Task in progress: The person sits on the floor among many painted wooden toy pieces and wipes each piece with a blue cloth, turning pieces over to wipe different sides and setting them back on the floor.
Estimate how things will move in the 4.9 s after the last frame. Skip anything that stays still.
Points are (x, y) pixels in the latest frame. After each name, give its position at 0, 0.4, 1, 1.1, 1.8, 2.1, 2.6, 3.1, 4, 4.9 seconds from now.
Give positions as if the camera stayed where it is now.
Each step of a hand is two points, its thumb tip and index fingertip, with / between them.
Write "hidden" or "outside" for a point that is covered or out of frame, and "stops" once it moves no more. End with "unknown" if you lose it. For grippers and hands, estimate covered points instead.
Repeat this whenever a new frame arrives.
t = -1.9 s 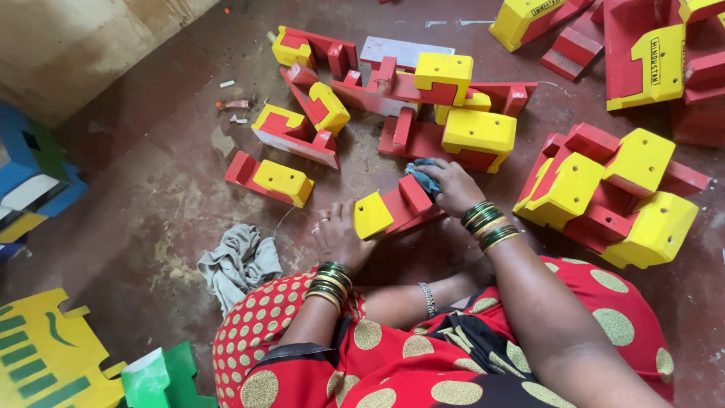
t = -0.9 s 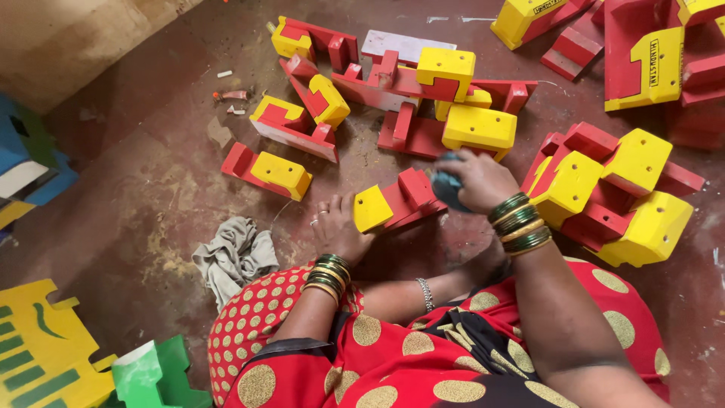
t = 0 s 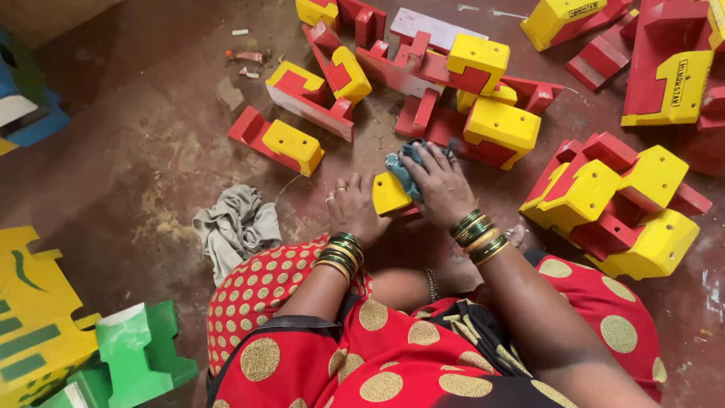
blue cloth: (406, 167) (421, 179) (420, 180) (422, 183) (452, 232) (472, 205) (453, 197) (463, 191) (451, 231) (442, 205)
red and yellow wooden toy truck: (408, 190) (407, 188) (412, 186) (412, 185) (427, 179) (427, 179) (422, 179) stops
left hand: (389, 216)/(370, 173) (388, 218)/(372, 175) (397, 216)/(379, 174) (398, 214)/(379, 173) (410, 205)/(390, 169) (410, 208)/(388, 169) (405, 211)/(384, 172) stops
right hand: (414, 190)/(402, 152) (426, 189)/(433, 168) (418, 214)/(412, 162) (416, 211)/(411, 164) (460, 229)/(454, 216) (484, 215)/(494, 196) (427, 233)/(426, 184) (424, 225)/(419, 177) (497, 195)/(501, 191) (429, 213)/(435, 207)

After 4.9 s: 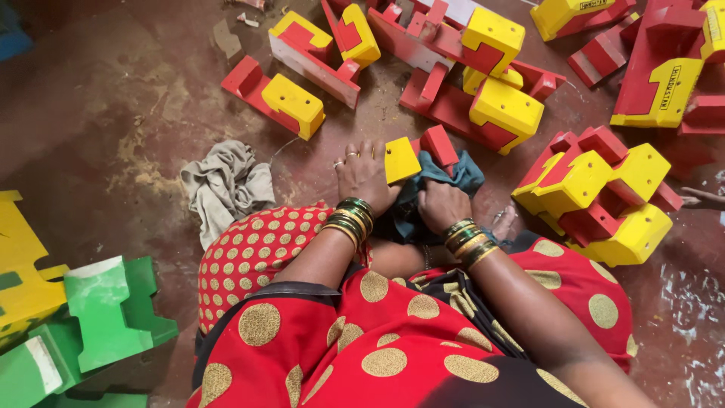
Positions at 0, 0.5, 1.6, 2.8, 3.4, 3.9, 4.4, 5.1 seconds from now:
right hand: (423, 191)/(428, 186) (421, 200)/(426, 177) (404, 189)/(403, 190) (399, 218)/(401, 209) (416, 202)/(421, 174) (413, 196)/(412, 178) (433, 201)/(430, 180) (427, 207)/(424, 186)

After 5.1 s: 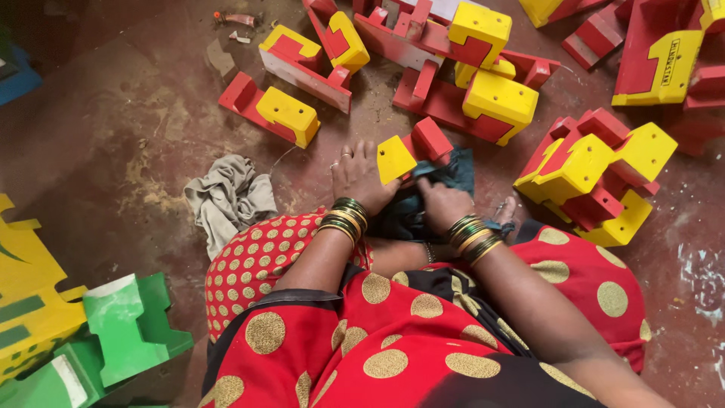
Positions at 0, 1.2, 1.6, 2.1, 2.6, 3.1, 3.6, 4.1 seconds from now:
blue cloth: (433, 190) (456, 198) (515, 144) (467, 160) (447, 163) (448, 168) (448, 170) (456, 163)
red and yellow wooden toy truck: (411, 153) (409, 162) (403, 162) (395, 172) (383, 169) (382, 166) (385, 166) (392, 166)
left hand: (398, 180)/(370, 143) (376, 177)/(378, 131) (403, 174)/(364, 131) (388, 178)/(371, 122) (370, 178)/(380, 134) (401, 206)/(379, 129) stops
right hand: (429, 204)/(425, 184) (488, 220)/(459, 190) (548, 157)/(560, 113) (458, 179)/(444, 155) (419, 188)/(399, 176) (401, 198)/(393, 180) (423, 204)/(410, 186) (428, 175)/(426, 144)

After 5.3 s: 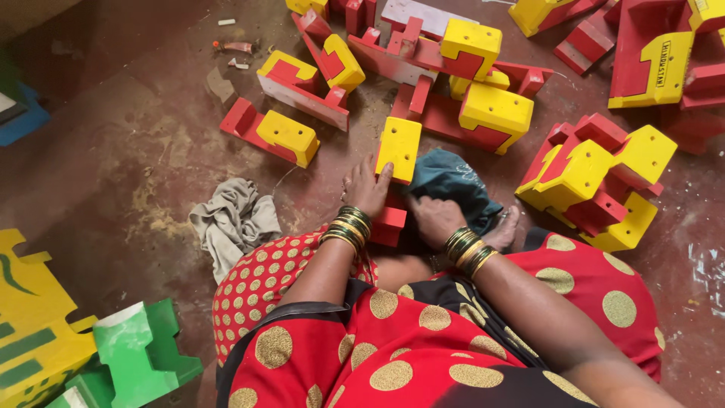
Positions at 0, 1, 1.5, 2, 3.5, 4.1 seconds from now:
blue cloth: (451, 187) (446, 201) (444, 201) (451, 192) (447, 202) (434, 200)
red and yellow wooden toy truck: (393, 179) (396, 179) (390, 171) (392, 170) (392, 172) (390, 159)
left hand: (392, 165)/(369, 149) (384, 208)/(372, 184) (402, 218)/(390, 204) (404, 217)/(390, 204) (397, 221)/(379, 191) (395, 211)/(356, 163)
right hand: (420, 213)/(411, 195) (474, 212)/(471, 190) (462, 186)/(458, 179) (439, 222)/(426, 212) (473, 179)/(483, 173) (434, 201)/(451, 148)

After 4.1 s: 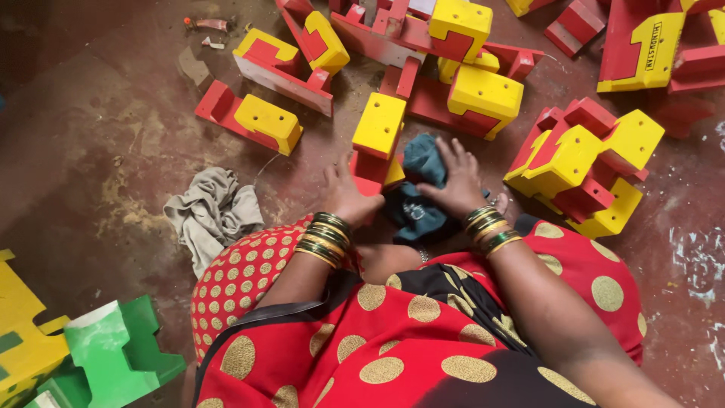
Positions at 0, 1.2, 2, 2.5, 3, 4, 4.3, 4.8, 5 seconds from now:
blue cloth: (421, 187) (443, 169) (439, 185) (436, 192) (438, 157) (436, 175) (430, 189) (425, 183) (424, 188)
red and yellow wooden toy truck: (376, 145) (372, 169) (378, 166) (379, 166) (380, 172) (366, 156) stops
left hand: (382, 200)/(341, 150) (364, 184)/(328, 157) (364, 181)/(330, 155) (362, 181)/(330, 155) (374, 192)/(341, 152) (334, 148)/(321, 110) (388, 186)/(359, 128) (388, 197)/(361, 122) (392, 186)/(352, 122)
right hand: (422, 188)/(439, 133) (430, 174)/(430, 148) (423, 180)/(421, 169) (430, 178)/(430, 163) (428, 170)/(407, 144) (423, 160)/(413, 161) (399, 181)/(393, 176) (424, 159)/(417, 158) (427, 169)/(418, 159)

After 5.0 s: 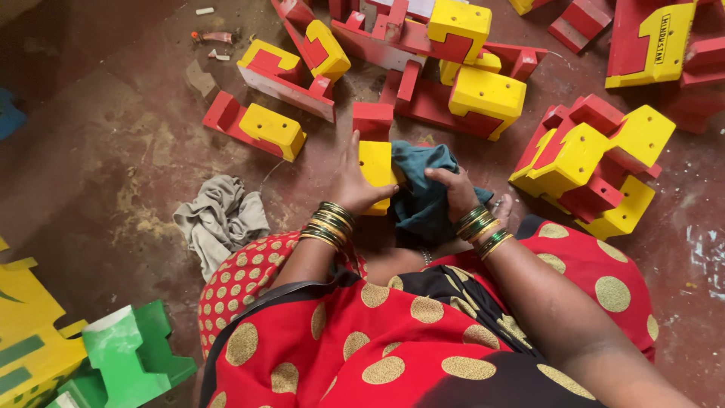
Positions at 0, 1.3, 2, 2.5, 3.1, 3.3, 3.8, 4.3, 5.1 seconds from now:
red and yellow wooden toy truck: (373, 159) (374, 162) (372, 160) (377, 163) (378, 163) (381, 164) (377, 163) (358, 159) (348, 160)
left hand: (396, 189)/(354, 127) (375, 187)/(352, 126) (371, 181)/(349, 127) (378, 188)/(361, 127) (379, 190)/(360, 128) (382, 195)/(366, 130) (380, 191)/(354, 123) (390, 180)/(337, 135) (393, 177)/(355, 134)
right hand: (430, 171)/(422, 162) (386, 197)/(396, 186) (385, 213)/(384, 200) (391, 191)/(393, 179) (391, 200)/(392, 192) (395, 176)/(400, 162) (387, 210)/(382, 195) (397, 187)/(400, 180) (413, 175)/(412, 160)

